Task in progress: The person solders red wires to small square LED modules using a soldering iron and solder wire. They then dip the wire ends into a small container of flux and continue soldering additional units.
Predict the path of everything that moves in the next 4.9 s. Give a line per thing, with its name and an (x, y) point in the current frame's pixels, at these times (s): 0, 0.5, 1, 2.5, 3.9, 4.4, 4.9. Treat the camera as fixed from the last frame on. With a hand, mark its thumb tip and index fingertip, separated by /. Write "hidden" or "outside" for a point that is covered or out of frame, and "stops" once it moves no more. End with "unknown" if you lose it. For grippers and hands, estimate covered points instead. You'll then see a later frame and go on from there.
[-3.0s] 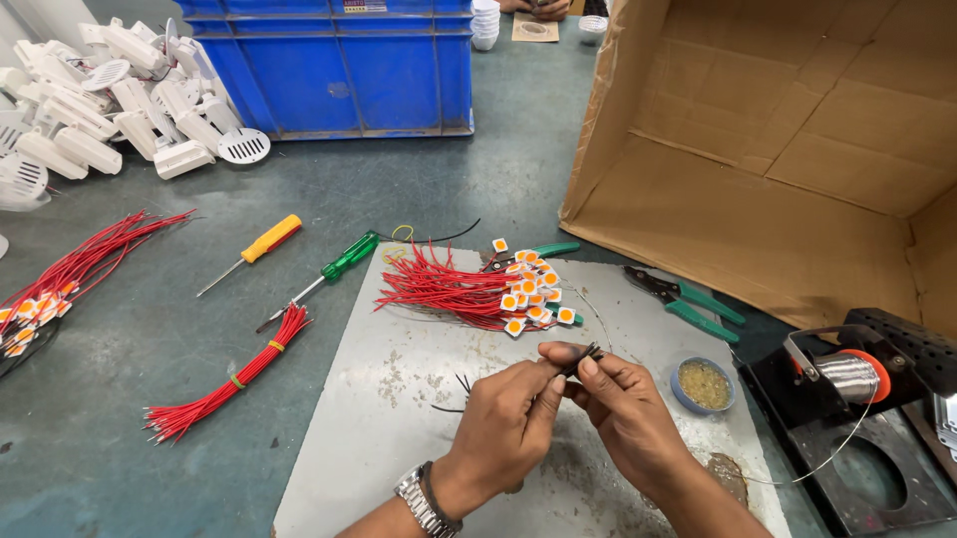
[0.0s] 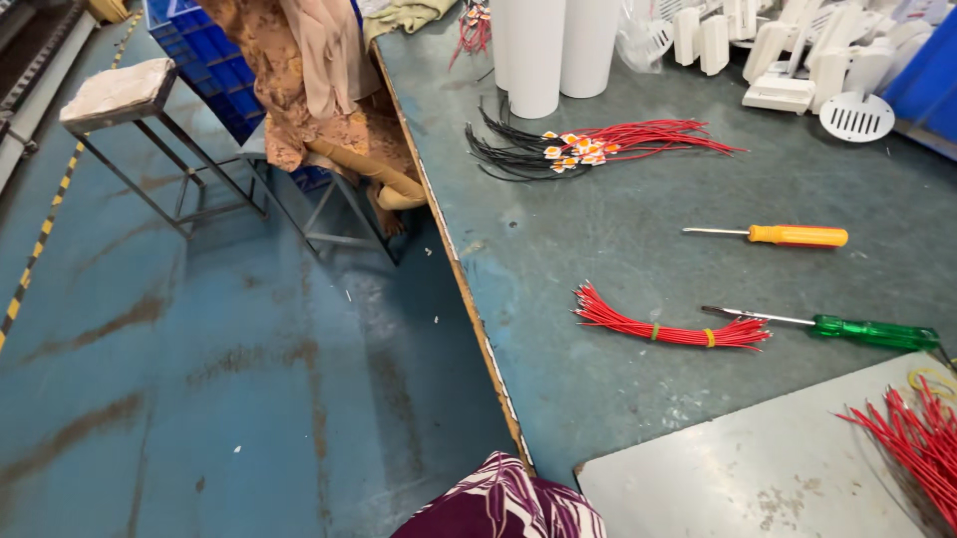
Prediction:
bundle of black wires: hidden hidden hidden outside outside outside (882, 443)

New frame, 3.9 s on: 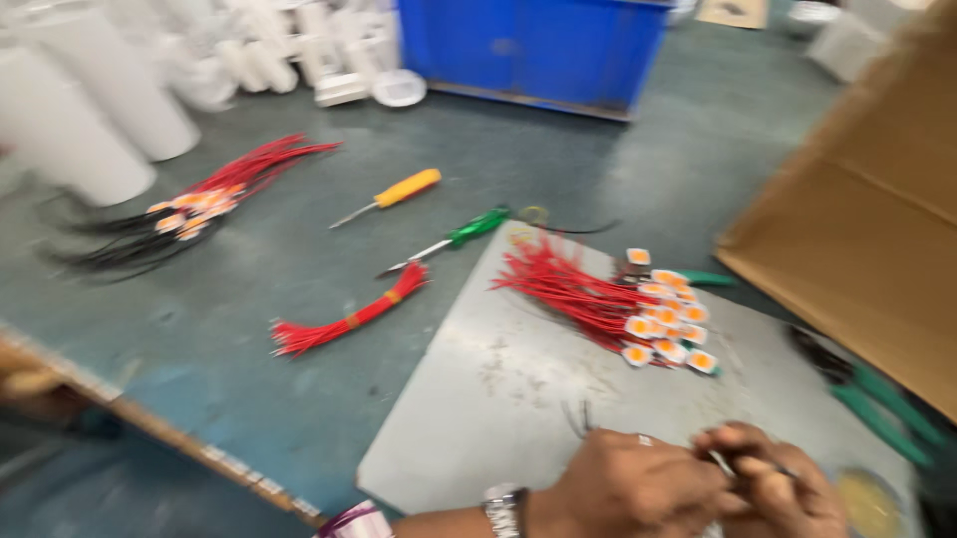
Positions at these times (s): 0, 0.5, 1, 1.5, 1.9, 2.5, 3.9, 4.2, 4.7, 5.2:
bundle of black wires: (715, 460) (605, 360) (507, 270) (495, 218) (494, 212) (450, 206) (566, 273) (579, 290) (637, 347) (666, 418)
bunch of LED modules with red wires: (613, 306) (613, 306) (613, 306) (613, 306) (583, 288) (564, 448) (638, 465) (645, 482) (679, 504) (679, 504)

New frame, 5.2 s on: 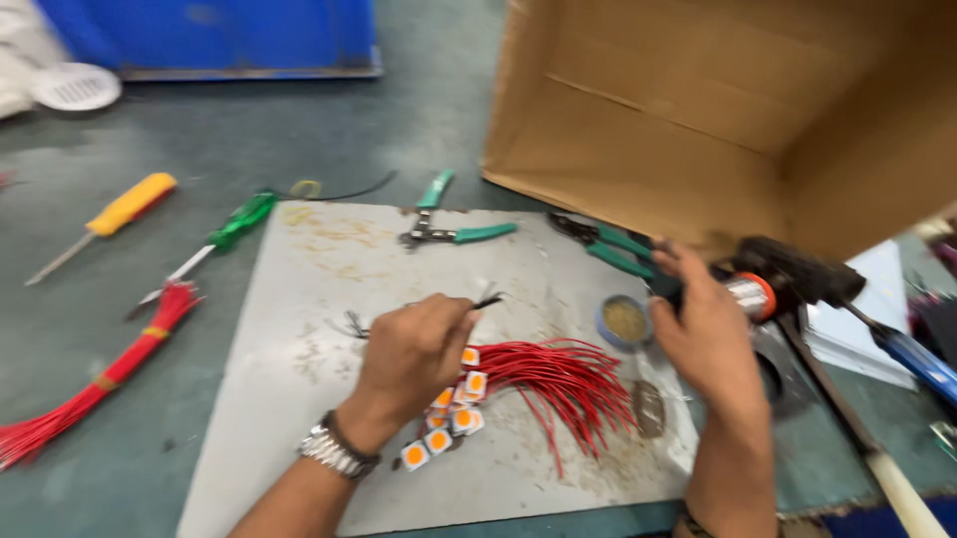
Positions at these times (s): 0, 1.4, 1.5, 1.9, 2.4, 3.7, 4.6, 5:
bundle of black wires: (476, 306) (459, 288) (456, 286) (481, 304) (487, 315) (476, 330) (472, 338) (470, 337)
small round flux container: (624, 321) (603, 280) (598, 278) (546, 303) (534, 313) (533, 316) (528, 322) (526, 324)
left hand: (475, 319)/(469, 318) (460, 299)/(452, 304) (458, 296)/(451, 300) (482, 313)/(475, 315) (487, 323)/(479, 327) (484, 332)/(474, 340) stops
right hand: (648, 301)/(671, 244) (588, 308)/(624, 232) (584, 305)/(622, 228) (540, 337)/(559, 245) (532, 351)/(549, 246) (529, 354)/(544, 246) (529, 362)/(537, 253) (528, 364)/(535, 255)

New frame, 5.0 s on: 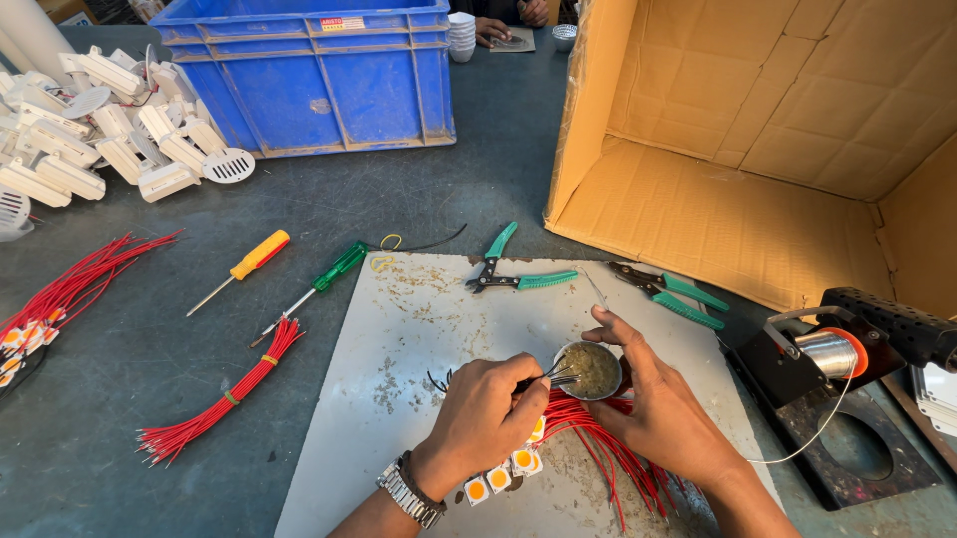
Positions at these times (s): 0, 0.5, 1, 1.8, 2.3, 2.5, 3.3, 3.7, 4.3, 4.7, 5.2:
bundle of black wires: (532, 381) (530, 380) (527, 378) (536, 392) (529, 394) (529, 393) (530, 398) (531, 399) (528, 401) (527, 400) (522, 392)
small round flux container: (588, 371) (589, 371) (591, 371) (587, 369) (580, 382) (582, 379) (578, 383) (574, 387) (567, 393) (570, 388) (573, 386)
left hand: (544, 382)/(532, 390) (541, 381)/(528, 389) (538, 379)/(527, 386) (544, 395)/(537, 399) (540, 398)/(531, 404) (537, 394)/(533, 401) (541, 401)/(530, 414) (539, 401)/(533, 414) (538, 402)/(528, 413) (537, 403)/(524, 415) (536, 395)/(521, 407)
right hand: (591, 414)/(597, 303) (592, 413)/(600, 303) (592, 412)/(600, 302) (590, 414)/(602, 319) (587, 428)/(600, 326) (588, 427)/(607, 321) (585, 427)/(599, 326) (580, 428)/(595, 331) (575, 436)/(577, 339) (578, 431)/(583, 336) (581, 433)/(587, 328)

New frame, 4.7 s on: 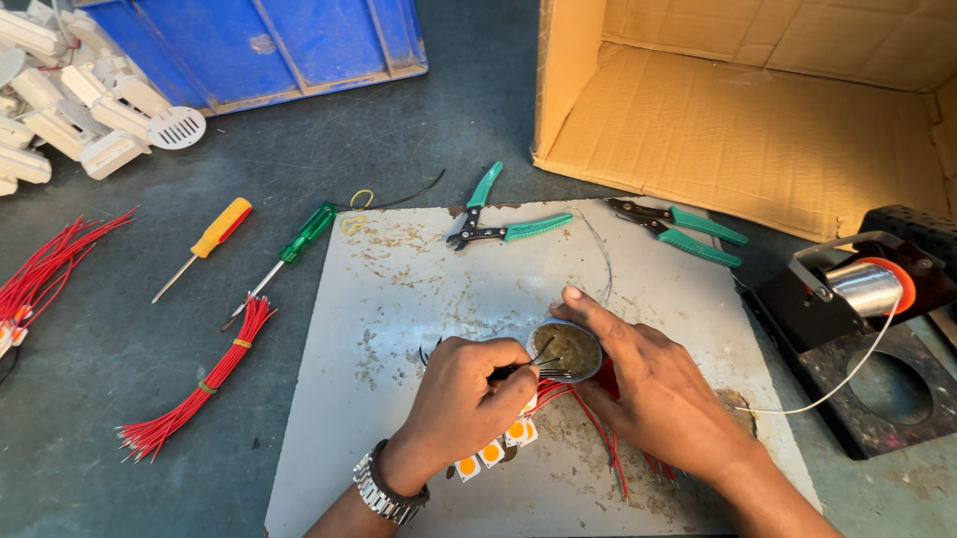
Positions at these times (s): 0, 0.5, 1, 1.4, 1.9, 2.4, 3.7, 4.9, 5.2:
bundle of black wires: (517, 369) (511, 360) (515, 356) (507, 356) (507, 363) (508, 356) (499, 355) stops
left hand: (528, 372)/(516, 385) (526, 364)/(511, 377) (536, 353)/(525, 354) (524, 353)/(511, 362) (522, 365)/(507, 374) (526, 355)/(513, 370) (519, 358)/(510, 374) (513, 362)/(501, 376) (513, 361)/(502, 376)
right hand: (577, 394)/(575, 294) (580, 396)/(579, 285) (586, 392)/(588, 279) (590, 390)/(592, 273) (582, 405)/(582, 296) (576, 406)/(574, 298) (581, 405)/(593, 290) (575, 409)/(579, 295) (573, 408)/(580, 292)

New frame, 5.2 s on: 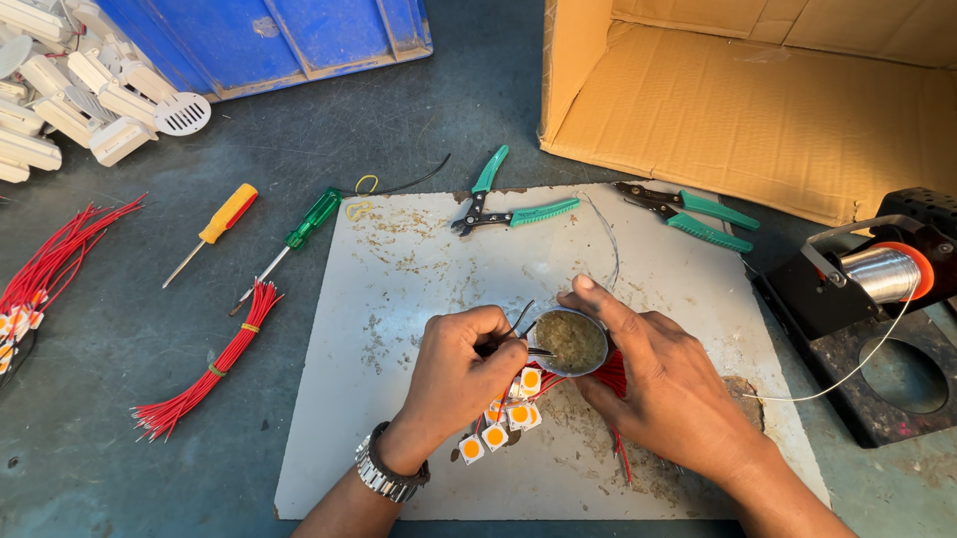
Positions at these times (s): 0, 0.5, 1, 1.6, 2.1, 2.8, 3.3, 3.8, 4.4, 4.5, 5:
small round flux container: (568, 342) (573, 339) (575, 338) (580, 329) (573, 338) (582, 327) (581, 330) (576, 333) stops
left hand: (515, 346)/(504, 360) (519, 338)/(512, 350) (526, 341)/(514, 355) (537, 339)/(528, 337) (534, 342)/(523, 343) (538, 341)/(525, 337) (528, 336)/(516, 340) (525, 338)/(516, 339) (526, 343)/(521, 345) (525, 344)/(519, 344) (519, 340)/(506, 345)
right hand: (575, 392)/(582, 277) (583, 388)/(592, 269) (581, 388)/(596, 267) (589, 379)/(612, 254) (582, 386)/(597, 266) (588, 378)/(608, 254) (587, 380)/(607, 256) (581, 384)/(601, 260) (587, 385)/(609, 261) (586, 384)/(609, 261) (587, 383)/(598, 270)

